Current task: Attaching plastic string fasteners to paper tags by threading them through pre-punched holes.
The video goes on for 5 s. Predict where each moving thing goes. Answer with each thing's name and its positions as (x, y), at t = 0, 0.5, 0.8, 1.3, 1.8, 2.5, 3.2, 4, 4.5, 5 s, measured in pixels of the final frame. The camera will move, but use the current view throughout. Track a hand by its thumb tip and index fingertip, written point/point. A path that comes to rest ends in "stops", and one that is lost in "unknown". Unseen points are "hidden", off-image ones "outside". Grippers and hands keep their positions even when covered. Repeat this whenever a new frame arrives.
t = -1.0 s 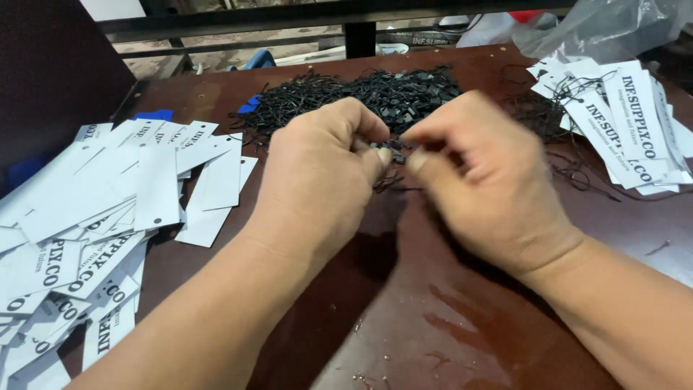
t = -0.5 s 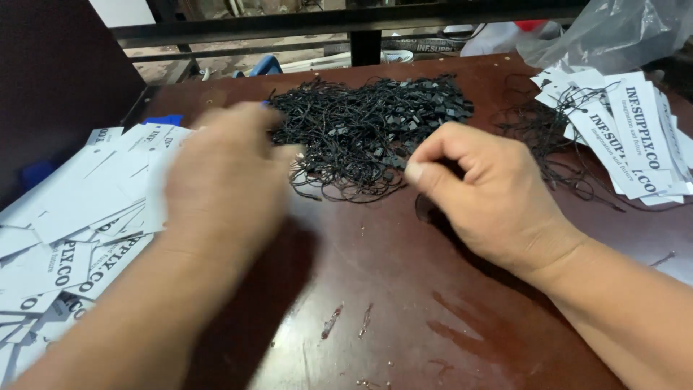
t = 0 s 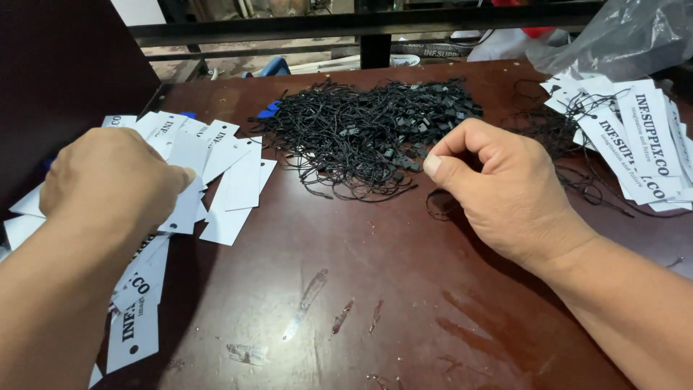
white paper tag: (185, 186) (176, 141) (314, 151) (401, 194) (431, 207) (484, 204) (518, 152) (630, 145) stops
black string fastener: (435, 193) (433, 196) (435, 194) (446, 189) (450, 186) (452, 168) (506, 100) (605, 135) stops
left hand: (190, 175)/(157, 178) (164, 133)/(165, 121) (293, 155)/(298, 135) (381, 186)/(401, 161) (428, 192)/(445, 170) (424, 155)/(421, 167) (361, 160)/(356, 178) (377, 166)/(384, 167) (364, 172)/(376, 164) (373, 176)/(379, 173)
right hand: (435, 162)/(434, 176) (433, 162)/(433, 176) (431, 163)/(432, 175) (437, 156)/(437, 168) (439, 154)/(437, 168) (446, 152)/(434, 164) (528, 106)/(526, 99) unknown

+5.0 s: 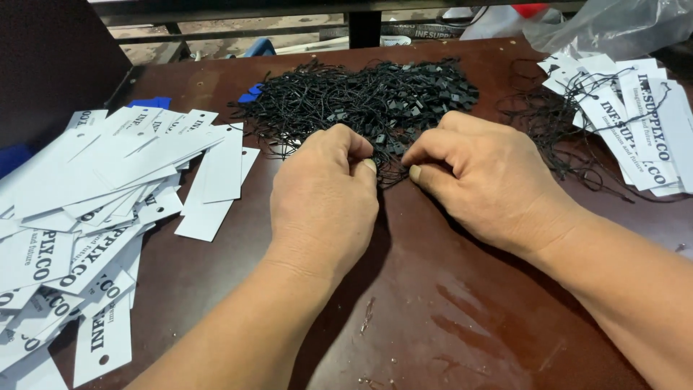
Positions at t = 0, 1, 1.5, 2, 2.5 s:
black string fastener: hidden hidden hidden (398, 165) (415, 143)
left hand: (363, 164)/(368, 161) (369, 164)/(371, 162) (368, 164)/(372, 165) (370, 165)/(371, 163) (420, 161)/(417, 125)
right hand: (417, 168)/(409, 166) (437, 157)/(439, 157) (458, 147)/(445, 142) (407, 155)/(405, 144) (437, 122)/(447, 131)

